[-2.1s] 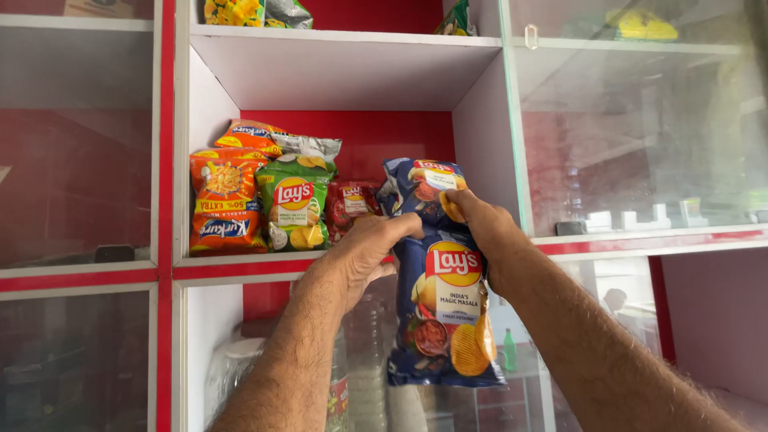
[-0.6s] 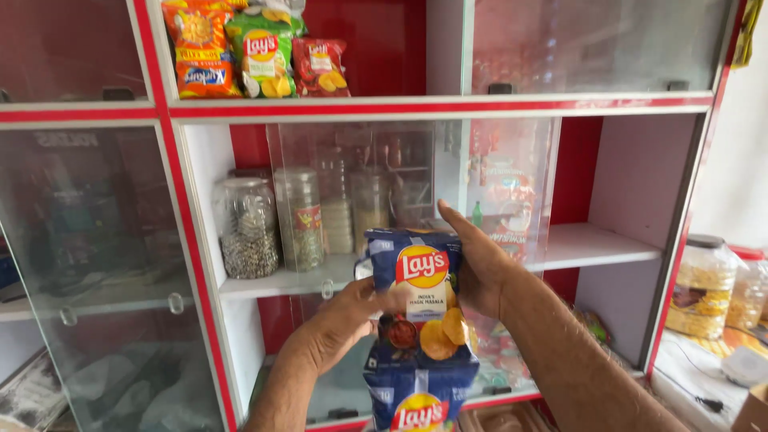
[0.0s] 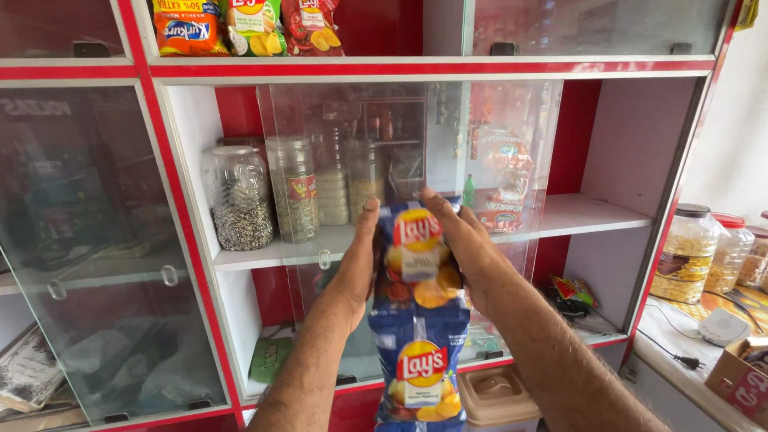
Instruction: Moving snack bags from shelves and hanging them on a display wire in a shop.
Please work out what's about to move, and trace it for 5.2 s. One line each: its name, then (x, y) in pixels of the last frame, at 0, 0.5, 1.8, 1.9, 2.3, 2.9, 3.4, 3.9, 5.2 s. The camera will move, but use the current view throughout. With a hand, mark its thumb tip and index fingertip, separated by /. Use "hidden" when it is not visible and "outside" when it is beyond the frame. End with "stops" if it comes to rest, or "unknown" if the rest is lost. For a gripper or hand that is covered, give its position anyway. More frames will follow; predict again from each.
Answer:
strip of blue Lay's chip bags: (420, 318) (420, 340) (448, 357) (448, 356) (504, 375) (660, 415) outside outside outside
left hand: (368, 205)/(402, 221) (399, 253)/(399, 250) (422, 267)/(400, 242) (424, 265)/(407, 239) (484, 271)/(478, 241) (629, 294)/(626, 275) outside outside outside
right hand: (428, 199)/(431, 217) (436, 247)/(423, 244) (473, 275)/(461, 260) (479, 279)/(466, 264) (538, 297)/(539, 283) (731, 322)/(710, 311) outside outside outside

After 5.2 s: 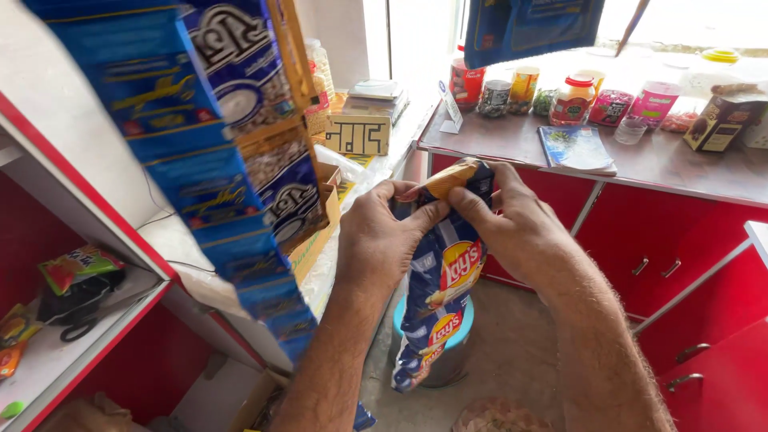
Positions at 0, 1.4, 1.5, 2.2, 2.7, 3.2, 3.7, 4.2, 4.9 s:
strip of blue Lay's chip bags: (444, 274) (439, 138) (438, 141) (422, 110) (419, 90) (410, 95) (381, 71) (349, 36) outside
left hand: (446, 207)/(419, 201) (417, 91)/(368, 78) (409, 94)/(357, 83) (389, 57)/(350, 55) (380, 38)/(338, 38) (368, 32)/(341, 46) (333, 5)/(314, 14) outside outside
right hand: (456, 193)/(478, 178) (430, 92)/(414, 72) (424, 86)/(410, 73) (413, 66)/(387, 24) (407, 54)/(381, 12) (397, 56)/(371, 20) (367, 33)/outside outside outside

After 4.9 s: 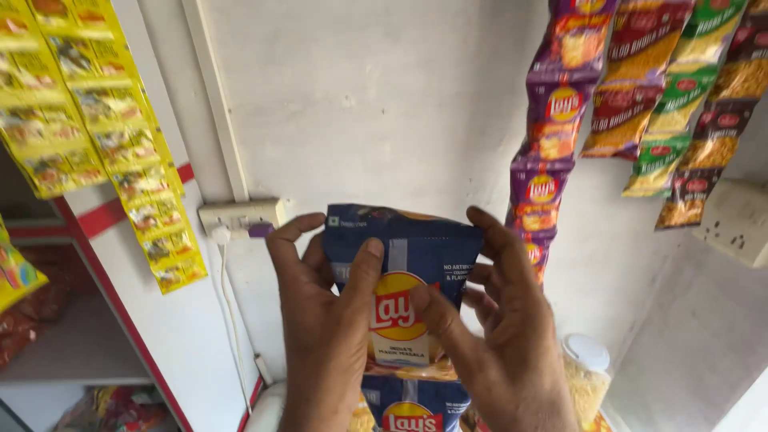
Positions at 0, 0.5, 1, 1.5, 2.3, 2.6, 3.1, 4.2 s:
strip of blue Lay's chip bags: (406, 348) (378, 285) (354, 227) (353, 201) (358, 225) (379, 220) (371, 200) (383, 63)
left hand: (372, 242)/(331, 221) (352, 162)/(317, 138) (325, 98)/(339, 122) (314, 45)/(332, 84) (328, 64)/(342, 98) (368, 82)/(369, 106) (339, 68)/(354, 101) outside
right hand: (422, 296)/(474, 221) (378, 226)/(430, 190) (358, 113)/(433, 61) (355, 61)/(395, 47) (363, 89)/(395, 76) (391, 99)/(413, 89) (370, 83)/(401, 76) outside

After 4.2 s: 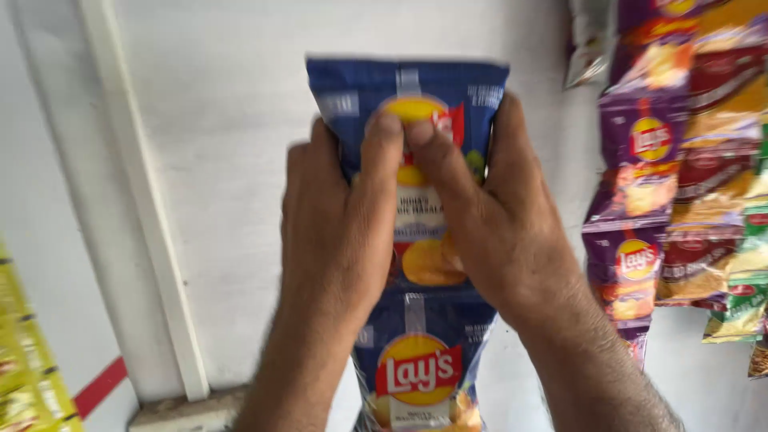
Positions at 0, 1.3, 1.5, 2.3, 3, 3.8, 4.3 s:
strip of blue Lay's chip bags: (415, 282) (383, 44) outside (411, 53) (446, 119) (488, 121) (479, 119)
left hand: (385, 119)/(372, 141) (374, 10)/(354, 26) outside outside/(379, 31) (445, 50)/(434, 58) (483, 52)/(463, 36) (446, 41)/(427, 31)
right hand: (427, 120)/(435, 120) outside/(423, 1) outside outside (456, 30)/(464, 48) (500, 27)/(503, 31) (452, 47)/(457, 28)

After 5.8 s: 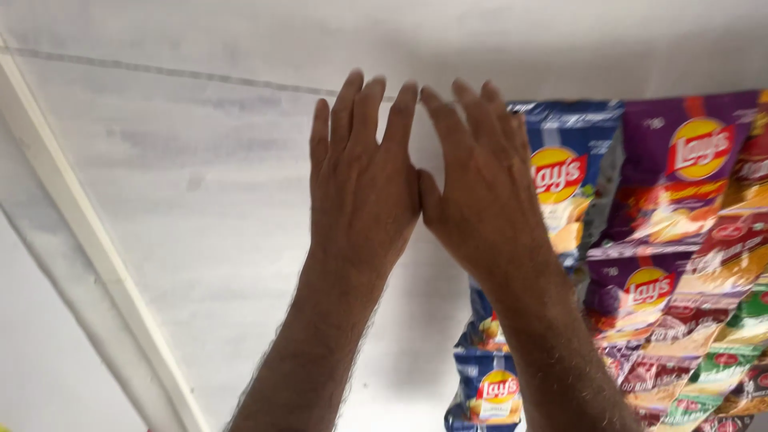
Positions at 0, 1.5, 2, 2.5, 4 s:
left hand: (398, 159)/(403, 86) (351, 377)/(338, 330) (350, 391)/(337, 351) (347, 407)/(338, 369) outside
right hand: (422, 174)/(427, 94) (368, 385)/(361, 355) (361, 403)/(349, 362) (359, 420)/(347, 380) outside

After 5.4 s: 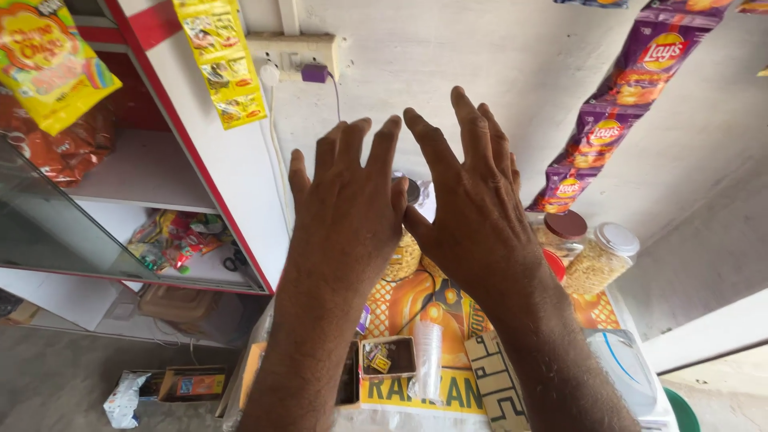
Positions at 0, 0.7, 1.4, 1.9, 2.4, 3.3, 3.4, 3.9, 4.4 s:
left hand: (404, 187)/(392, 122) (403, 190)/(391, 129) (399, 210)/(390, 158) (400, 216)/(391, 165) (383, 246)/(372, 198) (368, 327)/(364, 297) (367, 341)/(364, 311) outside/(324, 408) outside
right hand: (404, 199)/(411, 114) (399, 209)/(417, 120) (398, 227)/(415, 146) (401, 236)/(417, 153) (388, 260)/(398, 189) (375, 340)/(378, 290) (374, 350)/(379, 303) outside/(335, 406) outside

